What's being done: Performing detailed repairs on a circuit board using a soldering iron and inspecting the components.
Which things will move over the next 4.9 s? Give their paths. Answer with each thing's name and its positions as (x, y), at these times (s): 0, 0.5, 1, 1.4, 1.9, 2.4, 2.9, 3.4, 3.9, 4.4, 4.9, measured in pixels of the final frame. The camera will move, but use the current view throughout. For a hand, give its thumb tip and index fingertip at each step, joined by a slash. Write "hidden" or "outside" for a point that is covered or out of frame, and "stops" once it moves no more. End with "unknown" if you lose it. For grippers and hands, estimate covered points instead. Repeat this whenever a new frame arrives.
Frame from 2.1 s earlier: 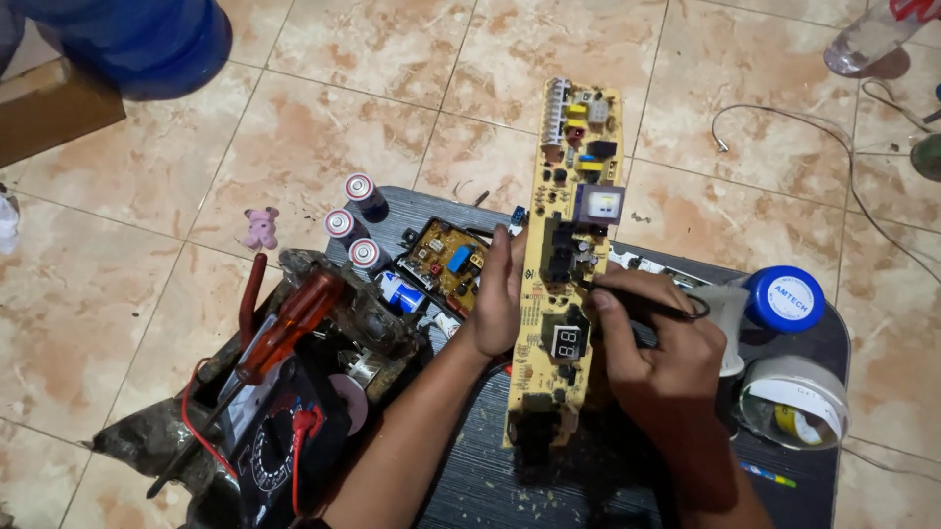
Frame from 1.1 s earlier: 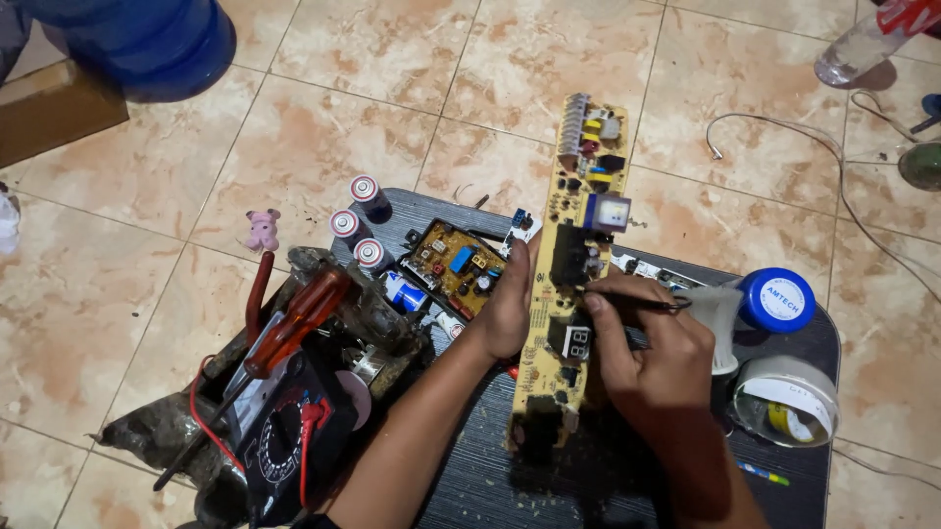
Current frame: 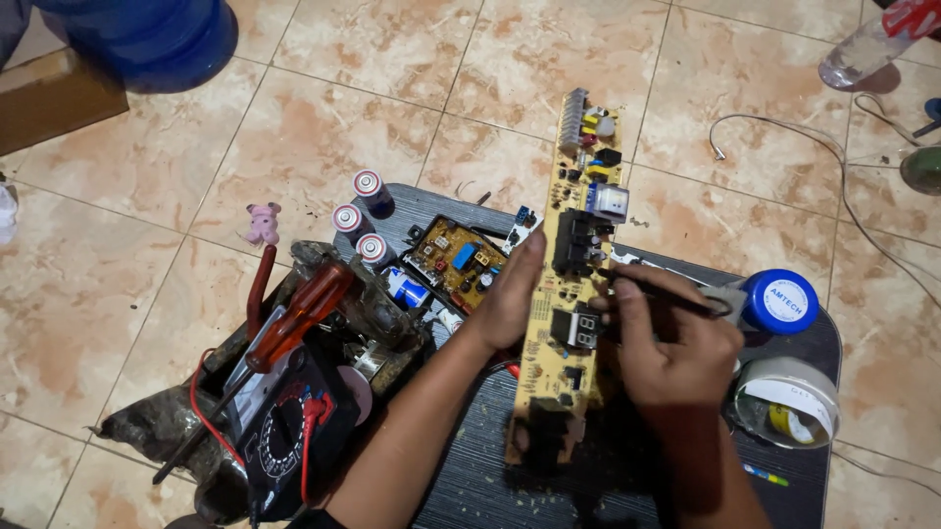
long yellow circuit board: (570, 276) (563, 269) (558, 275) (556, 278) (558, 288) (564, 288) (565, 291) (562, 290) (564, 291) (557, 291) (553, 288)
small black scissors: (665, 294) (641, 306) (639, 302) (659, 291) (653, 308) (661, 303) (662, 303) (662, 303) (662, 305) (648, 313) (630, 318)
left hand: (512, 245)/(556, 222) (497, 227)/(530, 211) (506, 219)/(597, 235) (497, 223)/(523, 204) (553, 238)/(537, 204) (568, 255)/(526, 220) (567, 255)/(530, 219) (566, 255)/(533, 219) (566, 255)/(537, 221) stops
right hand: (618, 289)/(613, 284) (593, 300)/(595, 285) (597, 295)/(600, 280) (616, 288)/(609, 283) (600, 298)/(603, 297) (611, 292)/(608, 293) (614, 297)/(608, 298) (616, 289)/(610, 287) (615, 293)/(613, 297) (594, 299)/(596, 298) (584, 298)/(583, 294)

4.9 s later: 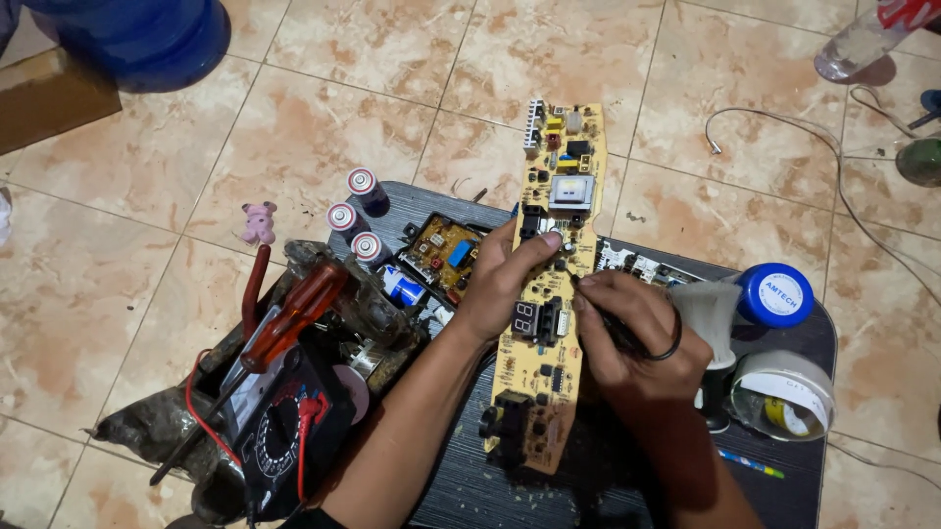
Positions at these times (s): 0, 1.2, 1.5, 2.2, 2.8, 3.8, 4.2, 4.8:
small black scissors: (626, 312) (629, 308) (629, 307) (636, 304) (647, 293) stops
left hand: (561, 246)/(541, 214) (561, 244)/(550, 216) (562, 247)/(552, 219) (556, 242)/(553, 219) (556, 242)/(556, 222) (557, 240)/(563, 230) (528, 236)/(534, 212) (524, 236)/(543, 224)
right hand: (580, 292)/(579, 288) (585, 288)/(588, 290) (583, 288)/(585, 291) (584, 289)/(586, 288) (598, 284)/(595, 285) (596, 283)/(596, 283) (597, 280)/(594, 280) (599, 275)/(597, 276)

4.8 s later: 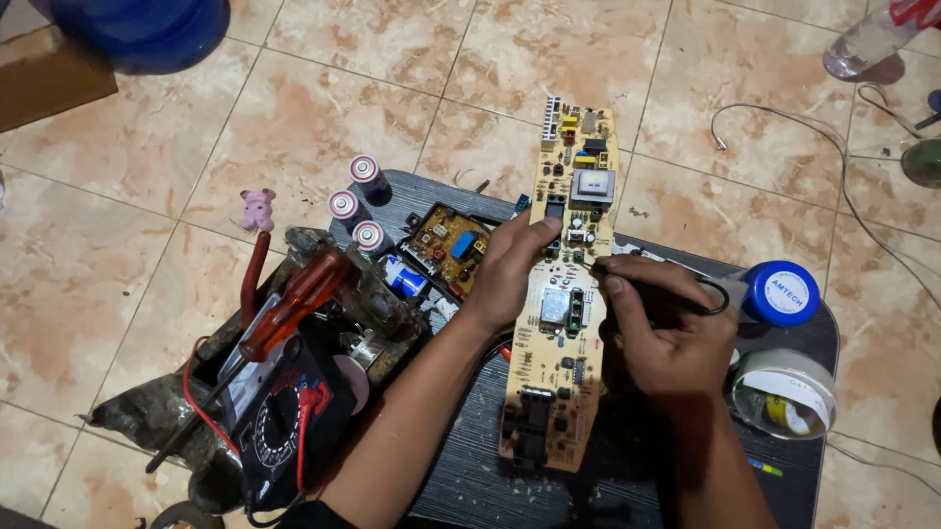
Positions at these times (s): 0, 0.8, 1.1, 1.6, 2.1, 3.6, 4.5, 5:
small black scissors: (662, 287) (662, 282) (663, 278) (665, 285) (657, 285) (661, 282) (642, 292) (653, 287)
right hand: (609, 271)/(607, 271) (615, 275)/(605, 274) (618, 274)/(611, 272) (614, 276)/(613, 272) (608, 270)/(605, 271) (613, 271)/(613, 268) (592, 279)/(592, 274) (598, 273)/(604, 274)

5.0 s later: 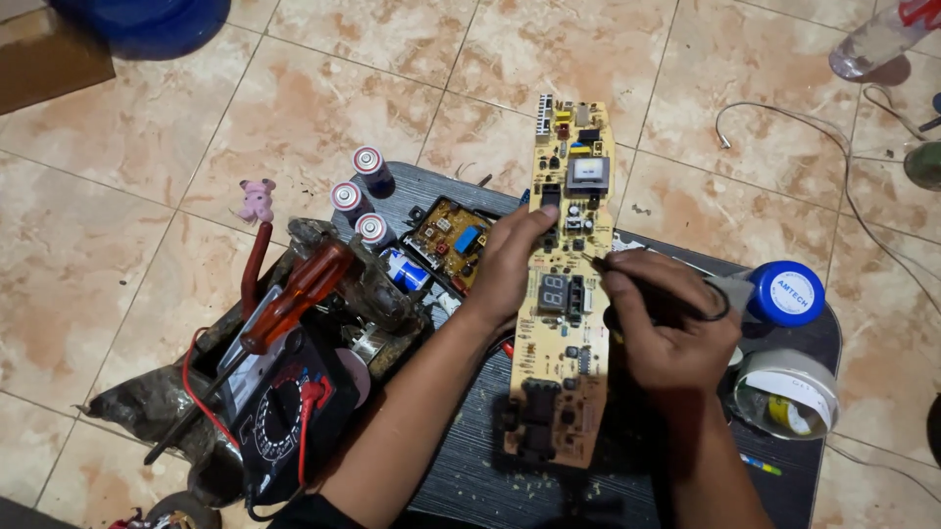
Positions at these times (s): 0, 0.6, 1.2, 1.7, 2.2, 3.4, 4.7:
left hand: (529, 220)/(544, 206) (559, 219)/(570, 225) (577, 229)/(573, 237) (576, 230)/(572, 241) (578, 231)/(575, 241) (571, 231)/(570, 245) (569, 225)/(565, 242)

